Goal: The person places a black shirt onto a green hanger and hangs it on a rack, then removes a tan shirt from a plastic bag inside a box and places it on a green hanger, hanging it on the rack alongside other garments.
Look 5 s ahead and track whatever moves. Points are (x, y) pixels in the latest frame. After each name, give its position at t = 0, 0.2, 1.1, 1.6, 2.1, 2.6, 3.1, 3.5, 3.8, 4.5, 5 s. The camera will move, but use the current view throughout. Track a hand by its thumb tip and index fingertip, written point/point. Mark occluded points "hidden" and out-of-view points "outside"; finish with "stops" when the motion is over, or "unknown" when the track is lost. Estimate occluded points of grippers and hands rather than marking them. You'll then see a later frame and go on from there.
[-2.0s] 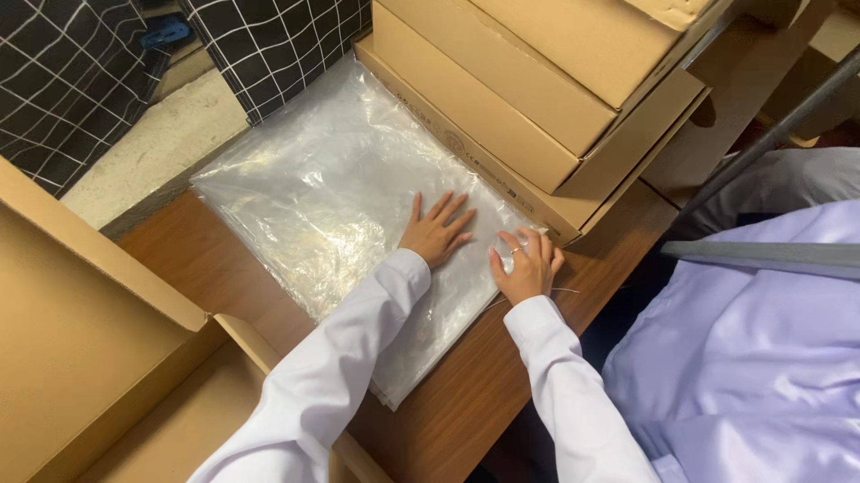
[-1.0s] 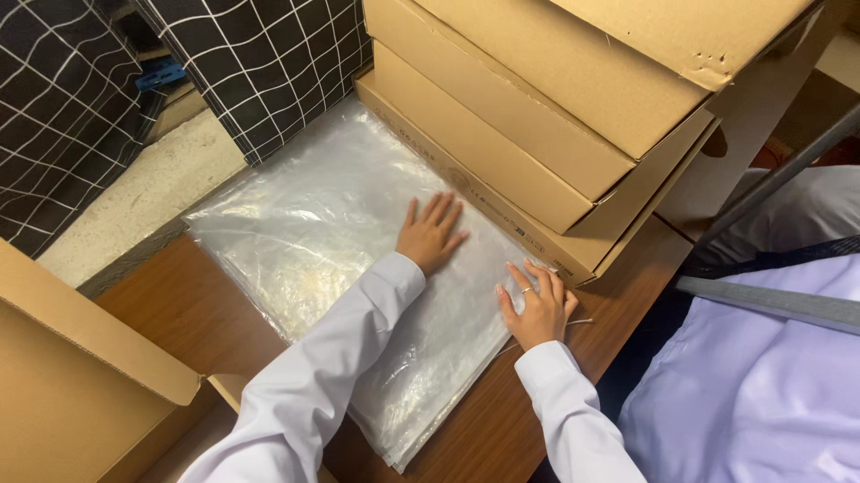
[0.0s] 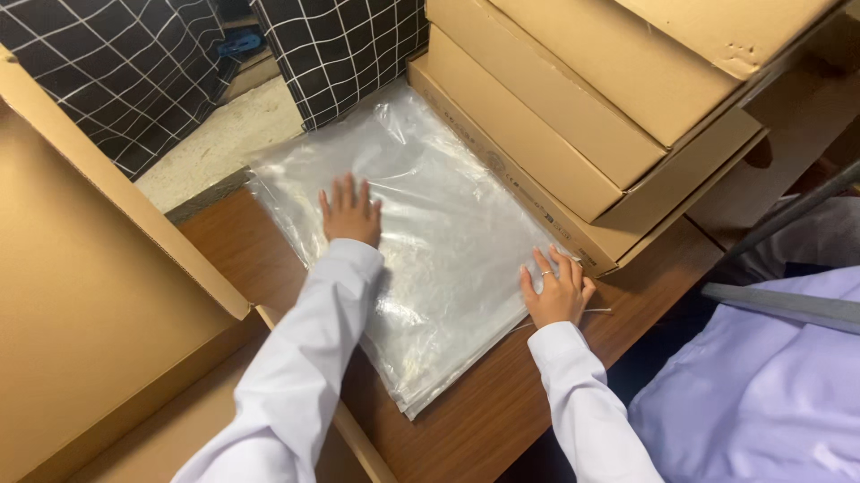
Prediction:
empty cardboard mailer box: (128, 362) (128, 362) (128, 362) (128, 362) (128, 362) (128, 362) (128, 362) (128, 362) (128, 362) (112, 415) (63, 443)
left hand: (381, 201)/(366, 183) (319, 186)/(300, 172) (419, 165)/(413, 145) (350, 164)/(336, 146) (350, 212)/(333, 192) (456, 255)/(444, 225) (417, 327)/(409, 286) (384, 284)/(364, 246) (210, 337)/(182, 298) outside outside
right hand: (524, 271)/(535, 255) (525, 271)/(534, 255) (523, 274)/(533, 256) (525, 274)/(534, 257) (525, 275)/(536, 258) (522, 274)/(533, 258) (524, 274)/(535, 258) (532, 274)/(538, 260) (446, 274)/(437, 262) (104, 295)/(157, 254) (38, 345)/(51, 288)

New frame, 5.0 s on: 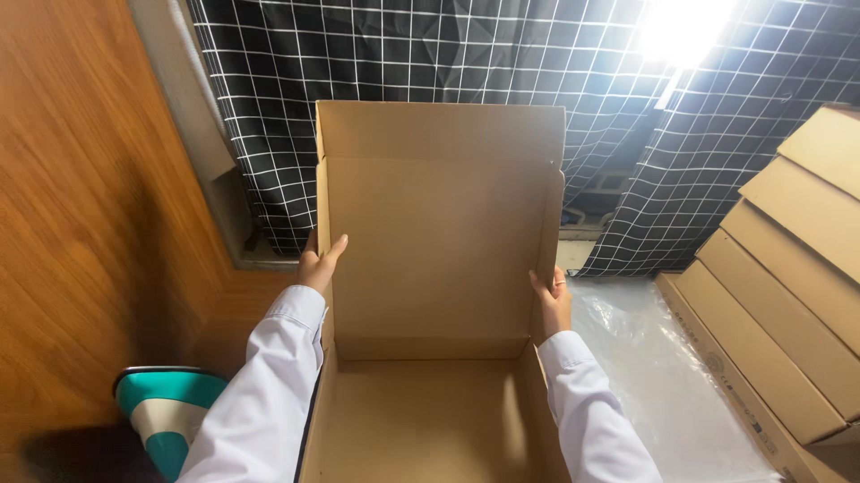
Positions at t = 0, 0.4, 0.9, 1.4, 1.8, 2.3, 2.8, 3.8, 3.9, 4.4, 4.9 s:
empty cardboard mailer box: (433, 329) (427, 330) (412, 316) (414, 329) (409, 325) (412, 340) (415, 329) (426, 355) (423, 371) outside outside
left hand: (352, 237)/(321, 224) (337, 173)/(302, 153) (308, 213)/(269, 192) (298, 340)/(297, 324) (320, 392)/(311, 377) (293, 385)/(315, 375) (338, 415)/(323, 375) (328, 375)/(320, 387) (322, 402)/(321, 410) outside outside
right hand: (525, 272)/(536, 256) (560, 212)/(590, 186) (536, 240)/(567, 214) (557, 365)/(545, 357) (534, 381)/(508, 376) (534, 398)/(511, 386) (483, 419)/(500, 384) (542, 421)/(543, 420) (548, 443)/(547, 439) outside outside

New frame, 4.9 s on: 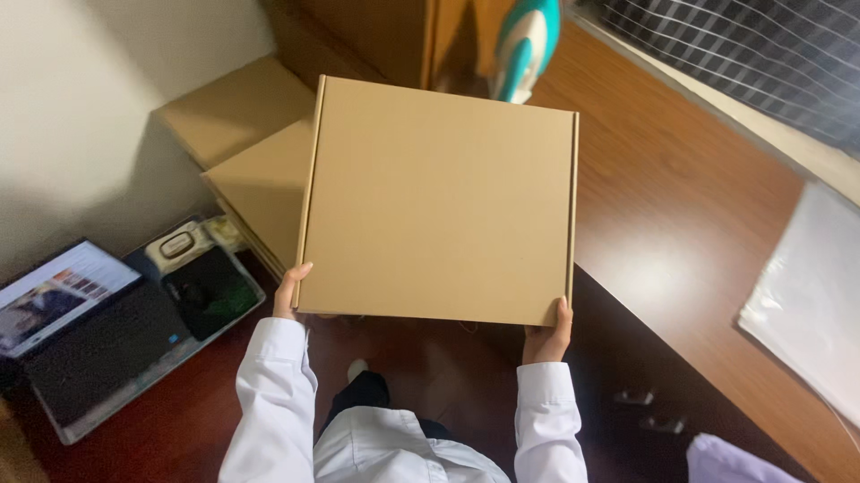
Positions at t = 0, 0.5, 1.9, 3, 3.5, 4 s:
empty cardboard mailer box: (441, 204) (291, 190) (226, 109) (259, 115) stops
cardboard mailer box with packed clothing: (262, 188) (262, 188) (262, 188) (262, 188) (262, 188) (314, 184)
left hand: (308, 273)/(312, 262) (169, 296)/(176, 288) (150, 151)/(160, 162) (204, 155)/(207, 175) (226, 178)/(212, 197) (231, 207)/(237, 231)
right hand: (566, 296)/(559, 289) (416, 219)/(415, 222) (312, 87)/(329, 92) (315, 95)/(312, 94) (332, 111)/(332, 106) (347, 132)/(349, 124)

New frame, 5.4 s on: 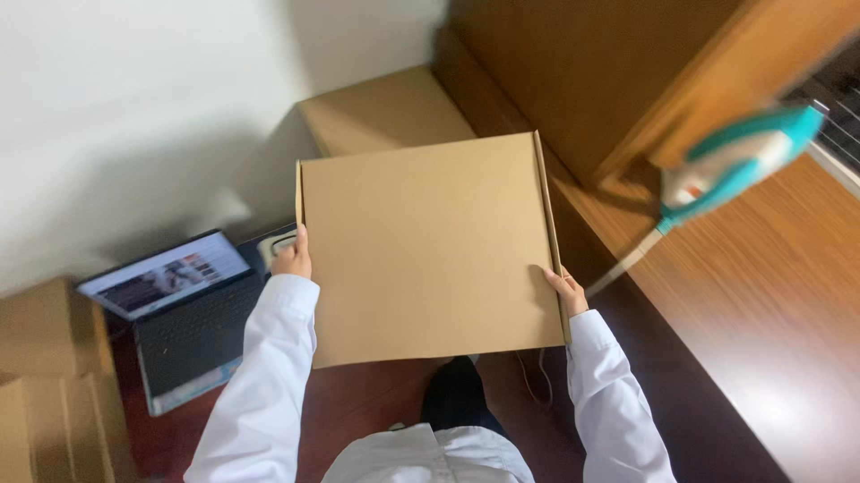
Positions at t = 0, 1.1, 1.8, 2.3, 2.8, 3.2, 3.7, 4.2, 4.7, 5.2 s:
cardboard mailer box with packed clothing: (430, 250) (754, 411) (842, 381) (848, 367) outside outside outside outside outside outside
left hand: (304, 226)/(306, 247) (641, 294)/(646, 299) (755, 275)/(737, 269) (745, 251)/(722, 248) outside outside outside outside outside outside
right hand: (540, 269)/(548, 259) outside outside outside outside outside outside outside outside outside

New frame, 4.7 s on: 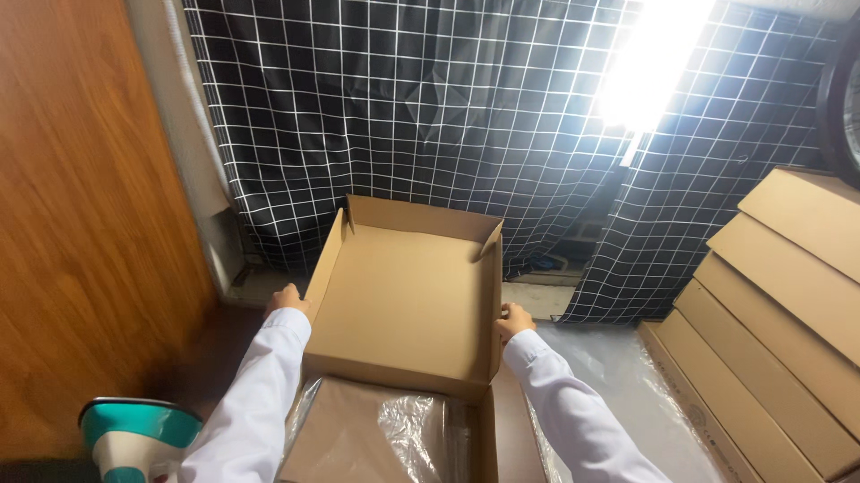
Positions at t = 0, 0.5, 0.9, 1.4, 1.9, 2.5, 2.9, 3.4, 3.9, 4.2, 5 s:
cardboard mailer box with packed clothing: (400, 365) (382, 390) stops
clear zip bag with tan shirt: (379, 432) (379, 432) (379, 432) (379, 454) (383, 452) (389, 449) (393, 452) outside outside (373, 475) outside
left hand: (306, 301)/(298, 297) (293, 314)/(288, 316) (327, 451)/(324, 453) outside/(298, 460) outside outside/(299, 428) (322, 461)/outside outside/(274, 468) outside outside outside/(306, 464)
right hand: (498, 322)/(503, 306) (507, 335)/(501, 321) (465, 482)/(461, 468) outside/(450, 474) outside outside/(476, 473) (466, 480)/outside outside outside outside outside

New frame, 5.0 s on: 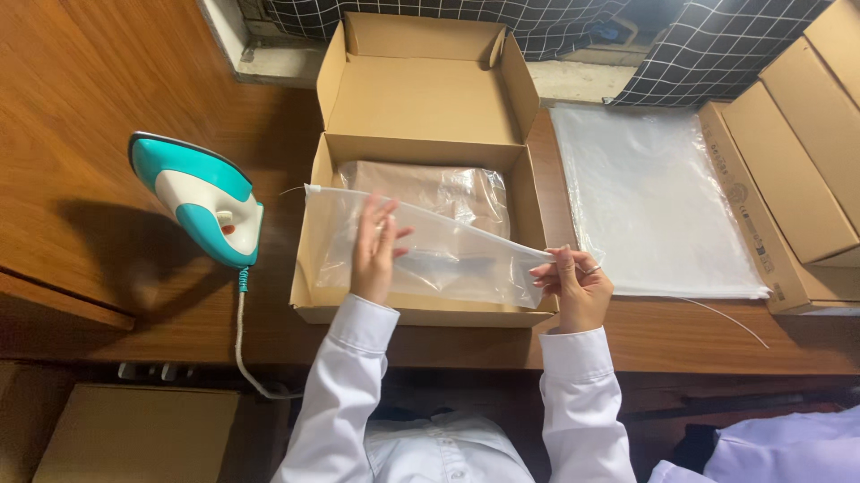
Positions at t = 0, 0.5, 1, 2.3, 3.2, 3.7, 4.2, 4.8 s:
left hand: (390, 219)/(375, 193) (440, 246)/(429, 233) (343, 229)/(324, 224) (298, 219)/(303, 229) (360, 209)/(359, 207) (417, 244)/(411, 238) (426, 256)/(421, 246) (392, 253)/(386, 257)
right hand: (566, 248)/(552, 250) (572, 251)/(561, 253) (474, 224)/(484, 213) (518, 233)/(522, 233) (545, 258)/(549, 255) (551, 261)/(552, 258) (553, 262)/(552, 259) (531, 255)/(535, 244)

